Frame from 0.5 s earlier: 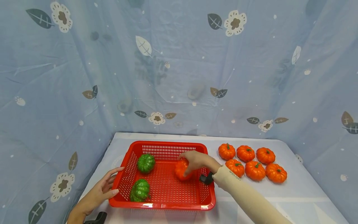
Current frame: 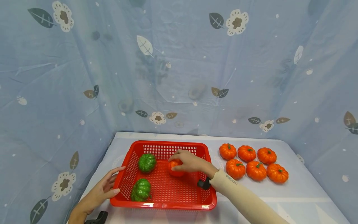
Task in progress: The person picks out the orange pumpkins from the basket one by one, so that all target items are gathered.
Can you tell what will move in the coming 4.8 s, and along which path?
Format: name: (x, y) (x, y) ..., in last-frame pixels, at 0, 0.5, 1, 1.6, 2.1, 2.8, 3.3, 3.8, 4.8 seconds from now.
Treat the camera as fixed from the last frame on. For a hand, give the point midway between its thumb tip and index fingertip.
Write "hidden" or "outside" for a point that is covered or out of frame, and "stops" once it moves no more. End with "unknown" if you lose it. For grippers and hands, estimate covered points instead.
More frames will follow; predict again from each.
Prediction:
orange pumpkin: (176, 167) (178, 174) (176, 169) (176, 163) (181, 158) (195, 157) (205, 158) (215, 160) (236, 176)
right hand: (169, 167) (171, 169) (171, 170) (172, 162) (177, 157) (191, 157) (201, 158) (213, 158) (234, 174)

